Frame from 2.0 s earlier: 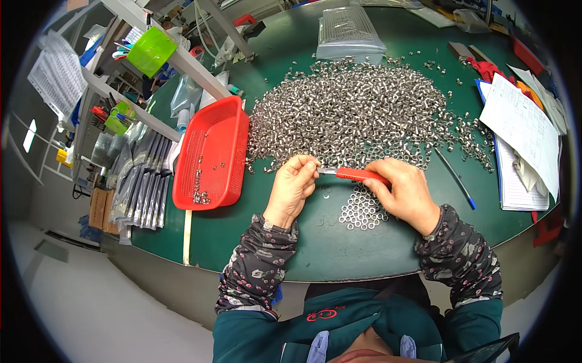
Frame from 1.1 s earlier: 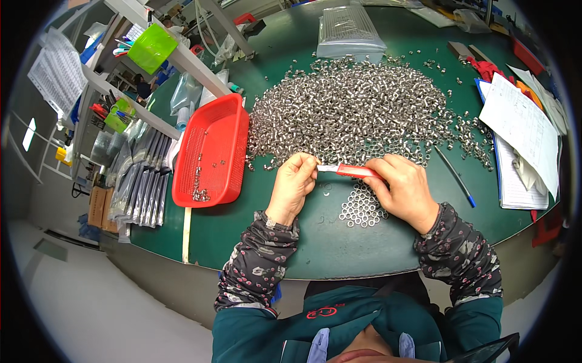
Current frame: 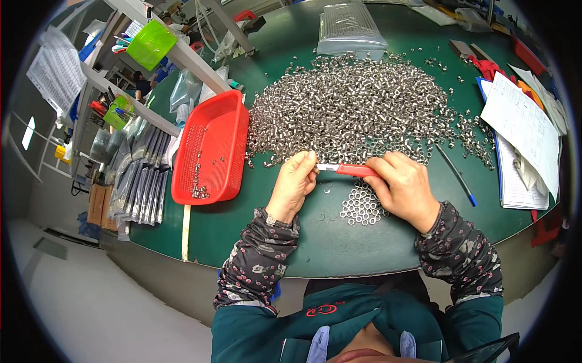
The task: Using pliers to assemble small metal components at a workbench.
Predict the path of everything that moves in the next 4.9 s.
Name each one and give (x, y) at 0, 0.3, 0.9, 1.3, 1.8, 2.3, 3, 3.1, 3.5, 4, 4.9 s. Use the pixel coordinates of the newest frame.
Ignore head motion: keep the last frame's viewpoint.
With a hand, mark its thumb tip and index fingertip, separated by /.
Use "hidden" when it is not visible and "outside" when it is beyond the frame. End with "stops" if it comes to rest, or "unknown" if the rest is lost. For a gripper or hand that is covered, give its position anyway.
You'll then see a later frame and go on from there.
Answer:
small metal ring: (315, 168) (315, 169) (316, 173) (316, 177) (323, 183) (326, 186) (316, 160) (317, 159) (320, 164) (316, 157) (310, 154)
right hand: (368, 180)/(373, 168) (369, 181)/(372, 170) (371, 183)/(372, 169) (368, 185)/(372, 176) (374, 181)/(374, 168) (380, 177)/(376, 167) (372, 176)/(375, 166) (370, 177)/(374, 166) (370, 176)/(373, 169) (377, 173)/(380, 158) (375, 179)/(375, 164)

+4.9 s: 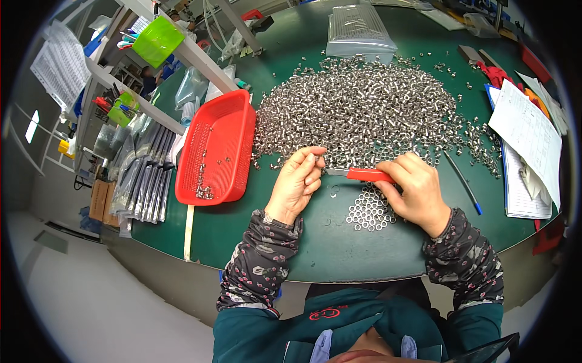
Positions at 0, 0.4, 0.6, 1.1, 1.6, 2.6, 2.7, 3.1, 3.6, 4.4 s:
red utility knife: (365, 175) (364, 177) (363, 177) (373, 158) (370, 162) (363, 175) stops
left hand: (310, 155)/(320, 150) (309, 154)/(318, 155) (308, 155)/(319, 155) (327, 169)/(321, 169) (330, 175)/(327, 169) (312, 155)/(321, 159) (313, 156)/(321, 159) (316, 156)/(322, 163) (318, 155)/(321, 166) (319, 155)/(322, 169)
right hand: (382, 185)/(383, 169) (381, 185)/(382, 170) (380, 186)/(382, 171) (388, 169)/(392, 158) (385, 173)/(389, 160) (374, 183)/(377, 174) (374, 184)/(376, 176) (374, 184)/(378, 174) stops

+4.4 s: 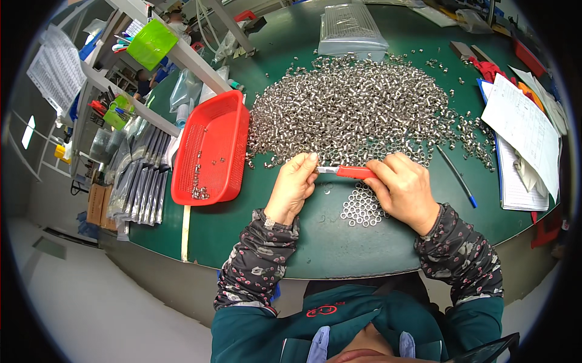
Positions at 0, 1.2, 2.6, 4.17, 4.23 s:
left hand: (312, 153)/(316, 167) (323, 165)/(320, 177) (312, 160)/(318, 156) stops
right hand: (370, 182)/(374, 169) (379, 174)/(374, 163) (370, 176)/(373, 168) unknown

